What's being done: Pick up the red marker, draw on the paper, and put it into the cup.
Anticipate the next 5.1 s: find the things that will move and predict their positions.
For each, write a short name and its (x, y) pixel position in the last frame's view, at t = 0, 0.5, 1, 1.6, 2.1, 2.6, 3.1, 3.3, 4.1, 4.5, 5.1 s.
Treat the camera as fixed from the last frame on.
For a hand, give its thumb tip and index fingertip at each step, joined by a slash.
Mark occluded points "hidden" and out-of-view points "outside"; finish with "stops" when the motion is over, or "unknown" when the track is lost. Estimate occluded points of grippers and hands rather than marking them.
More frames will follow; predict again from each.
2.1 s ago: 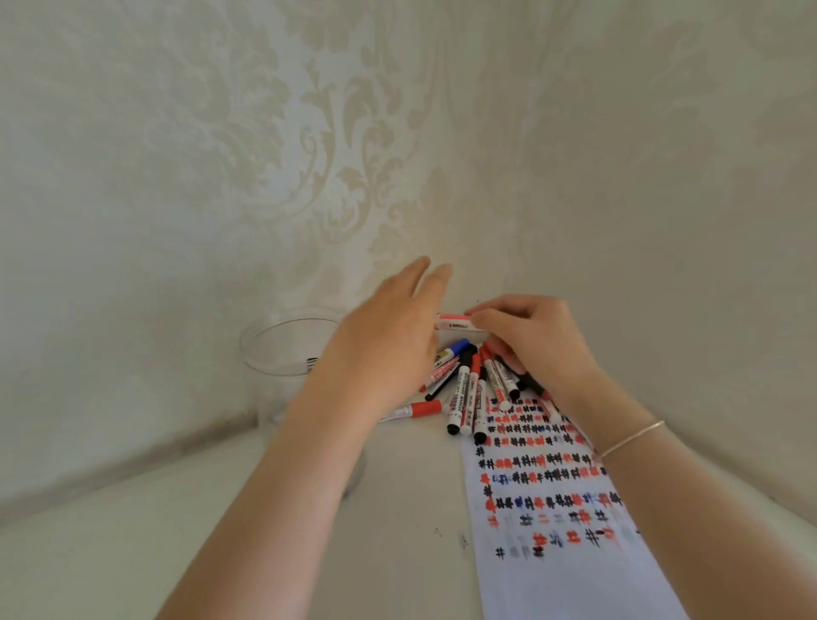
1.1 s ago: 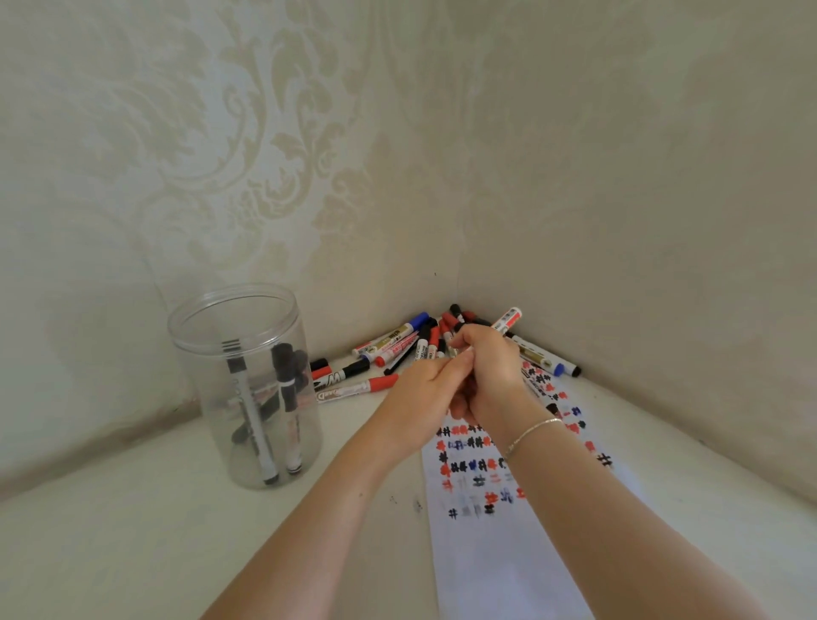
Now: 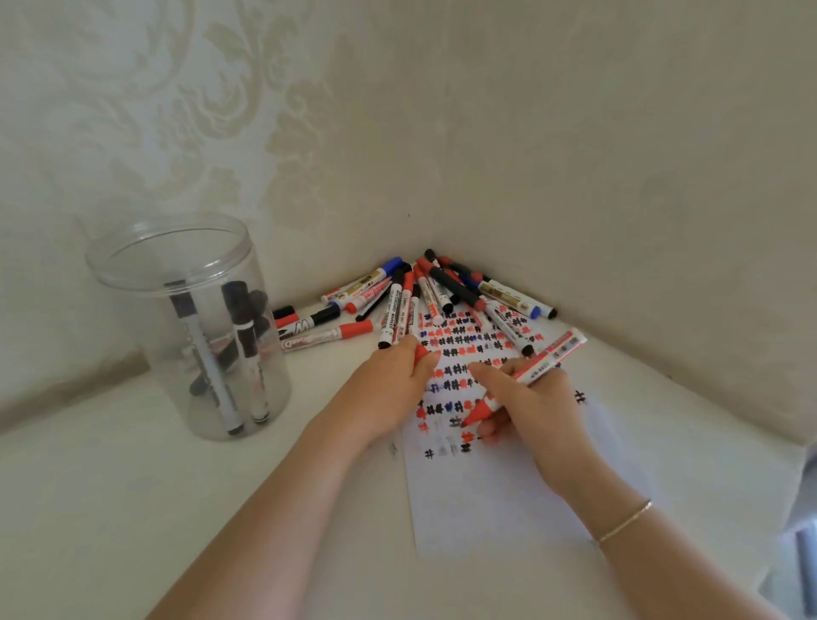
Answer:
red-capped marker with red stripe and barcode: (526, 377) (528, 389) (533, 387) (542, 382) (530, 329) (501, 311) (307, 104) (149, 123) (199, 295) (215, 351) (215, 351)
white marker with black cap: (391, 314) (391, 314) (391, 314) (391, 314) (391, 314) (391, 314) (391, 314) (391, 314) (379, 193) (480, 256) (569, 307)
left hand: (439, 348)/(425, 366) (439, 352)/(423, 367) (439, 353)/(424, 369) (448, 362)/(431, 371) (458, 367)/(457, 345) (453, 313)/(470, 348) (319, 52)/(288, 73) (148, 21)/(117, 70) (320, 154)/(334, 102) (472, 281)/(469, 294) (496, 354)/(440, 394)
right hand: (473, 365)/(488, 396) (491, 398)/(504, 410) (495, 397)/(503, 404) (495, 387)/(507, 401) (482, 307)/(490, 321) (441, 316)/(455, 335) (430, 186)/(405, 261) (390, 314)/(394, 296) (396, 204)/(374, 197) (449, 239)/(481, 257) (519, 315)/(550, 318)

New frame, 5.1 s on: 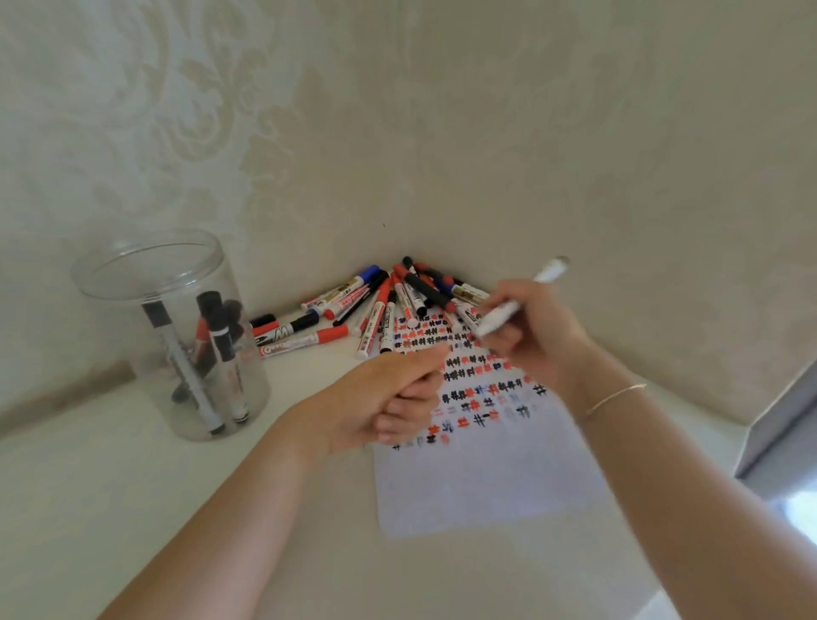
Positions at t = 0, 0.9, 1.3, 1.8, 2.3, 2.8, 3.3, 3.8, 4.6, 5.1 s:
white marker with black cap: (517, 302) (503, 375) (508, 372) (505, 375) (508, 369) (488, 375) (470, 370) (405, 312) (112, 146) (167, 208)
white WHITEBOARD marker with black cap: (472, 326) (472, 326) (472, 326) (472, 326) (472, 326) (472, 326) (472, 326) hidden hidden (431, 279)
left hand: (451, 346)/(403, 386) (427, 394)/(392, 395) (428, 395)/(393, 397) (427, 394)/(394, 397) (434, 382)/(432, 391) (440, 393)/(437, 402) (445, 360)/(435, 404) (385, 282)/(371, 306) (108, 116)/(56, 49) (169, 176)/(150, 148)
right hand: (480, 313)/(505, 313) (463, 391)/(480, 398) (469, 391)/(482, 399) (466, 391)/(484, 398) (467, 347)/(454, 366) (446, 358)/(460, 373) (462, 343)/(462, 368) (443, 272)/(422, 327) (443, 322)/(451, 298) (414, 294)/(415, 276)

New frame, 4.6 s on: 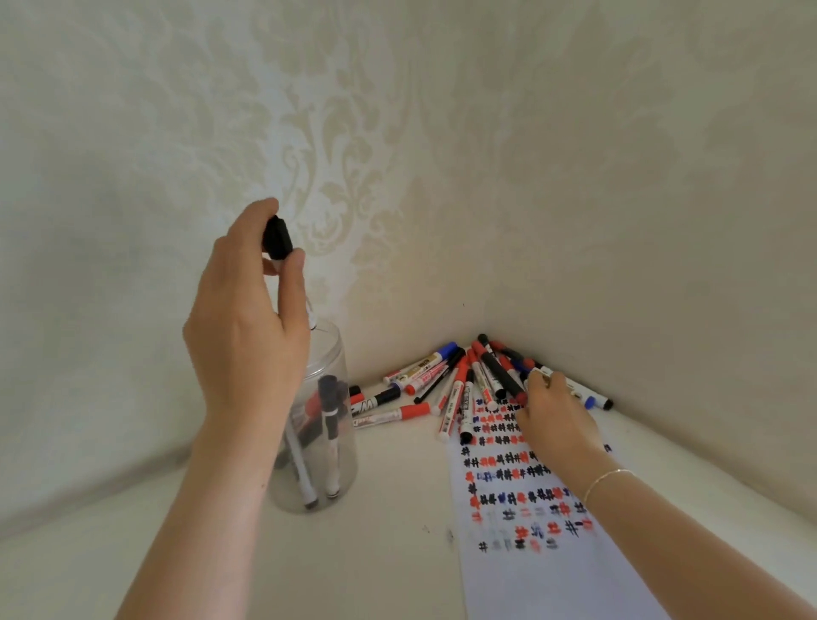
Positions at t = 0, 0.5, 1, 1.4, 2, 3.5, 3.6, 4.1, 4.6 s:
white marker with black cap: (292, 272) (310, 307) (305, 390) (302, 449) stops
white WHITEBOARD marker with black cap: hidden (512, 364) (462, 365) (527, 387) (531, 384) (592, 467) (610, 471) stops
left hand: (287, 246)/(262, 202) (309, 279)/(300, 259) (399, 325)/(414, 289) (517, 411)/(508, 417) (516, 412)/(523, 439) (496, 458)/(475, 459) stops
right hand: (522, 407)/(530, 382) (498, 380)/(497, 361) (492, 368)/(469, 362) (472, 381)/(495, 396) (494, 392)/(516, 395) (532, 452)/(556, 477) (556, 464)/(581, 488) (574, 482)/(597, 498) (571, 487)/(594, 498)

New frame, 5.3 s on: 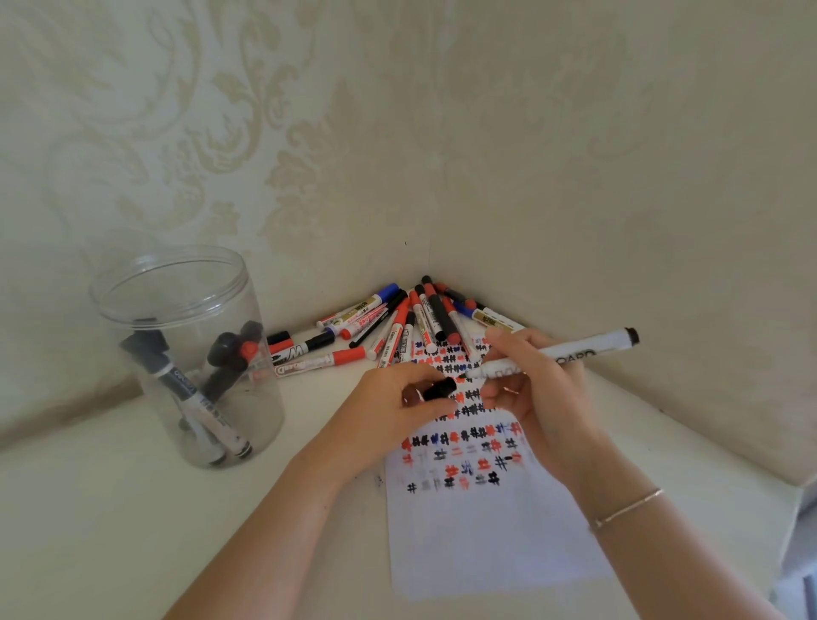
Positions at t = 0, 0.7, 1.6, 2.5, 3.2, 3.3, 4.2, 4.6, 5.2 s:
white WHITEBOARD marker with black cap: (549, 357) (484, 339) (158, 137) hidden (252, 335) stops
white marker with black cap and small print: (407, 339) (407, 339) (407, 339) (384, 267) (459, 281) (466, 280) (564, 267) (555, 384) (554, 405)
left hand: (461, 398)/(458, 374) (438, 353)/(455, 362) (182, 70)/(122, 93) (240, 189)/(239, 211) (453, 311)/(454, 346) (460, 305)/(469, 346) (425, 330)/(459, 362) (445, 387)/(411, 406) (437, 390)/(406, 407)
right hand: (482, 333)/(483, 350) (470, 301)/(446, 337) (391, 332)/(407, 301) (413, 254)/(381, 262) (414, 307)/(428, 304) (428, 308)/(434, 301) (523, 274)/(540, 274) (499, 381)/(515, 394) (515, 415)/(534, 431)

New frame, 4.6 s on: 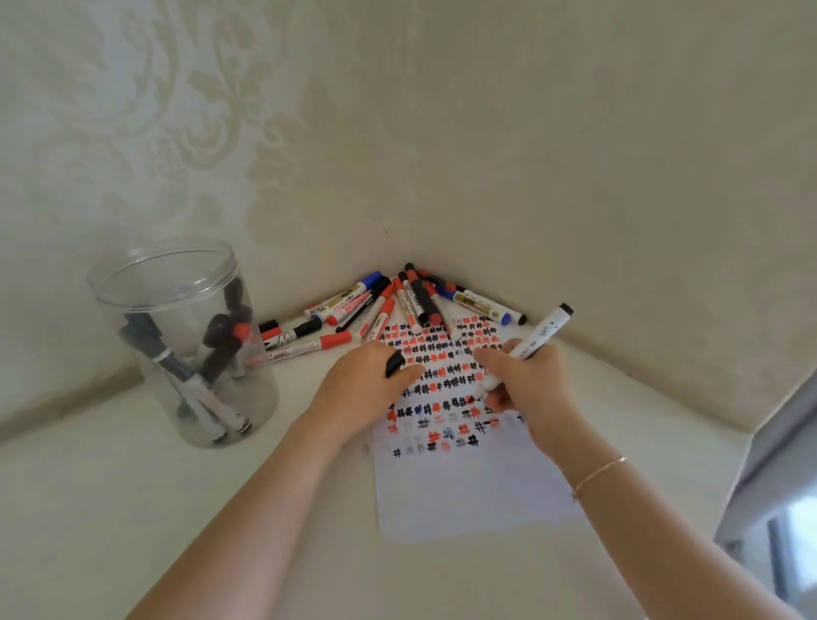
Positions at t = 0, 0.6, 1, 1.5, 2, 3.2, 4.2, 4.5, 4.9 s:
white marker with black cap and small print: (525, 352) (525, 373) (526, 376) (520, 372) (545, 375) (512, 332) (443, 246) (380, 200) (181, 181)
left hand: (425, 362)/(395, 382) (419, 366)/(390, 384) (417, 366)/(390, 384) (417, 366)/(390, 383) (417, 367)/(390, 386) (440, 372)/(437, 376) (389, 250)/(401, 293) (343, 202)/(357, 245) (174, 142)/(157, 166)
right hand: (475, 353)/(490, 365) (492, 385)/(509, 397) (492, 385)/(502, 391) (488, 391)/(509, 402) (491, 368)/(502, 385) (457, 314)/(456, 325) (396, 259)/(404, 270) (337, 189)/(362, 226) (341, 317)/(325, 307)

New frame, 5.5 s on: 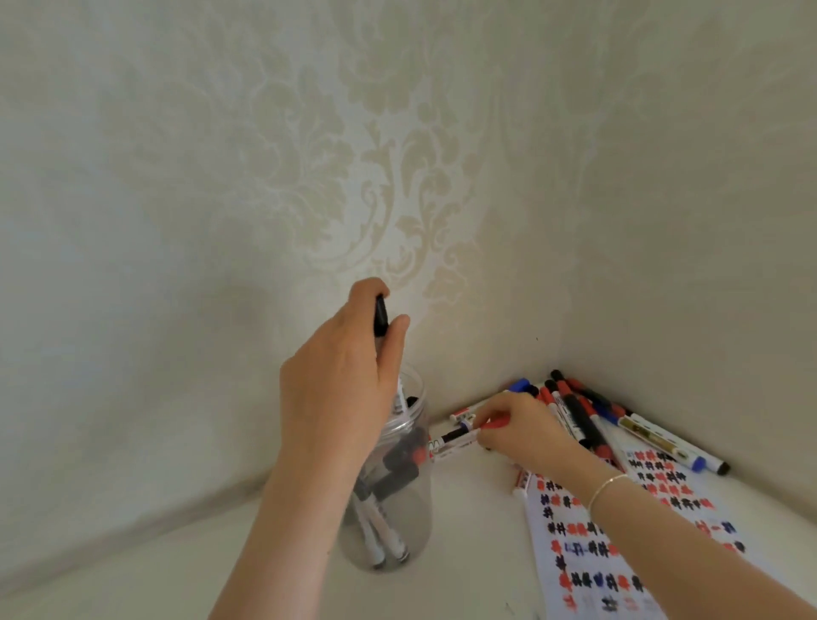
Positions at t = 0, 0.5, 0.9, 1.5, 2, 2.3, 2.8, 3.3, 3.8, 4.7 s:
white marker with black cap and small print: (391, 352) (402, 415) (394, 423) stops
red-capped marker with white barrel: (470, 435) (495, 404) (532, 414) (573, 442) (603, 466) (629, 442) (674, 386) (768, 548) (773, 577) (772, 576)
left hand: (406, 310)/(386, 294) (402, 363)/(396, 396) (522, 354)/(494, 332) (576, 409)/(594, 415) (584, 475)/(567, 476) (599, 475)/(597, 506) (611, 531)/(567, 525) (567, 502)/(558, 509) (558, 512)/(548, 519) (559, 510)/(548, 516)
right hand: (478, 432)/(471, 425) (501, 373)/(501, 364) (516, 391)/(494, 385) (563, 429)/(570, 438) (605, 450)/(601, 432) (559, 445)/(586, 448) (621, 385)/(655, 394) (704, 537)/(715, 559) (712, 570)/(745, 601) (714, 574)/(749, 604)

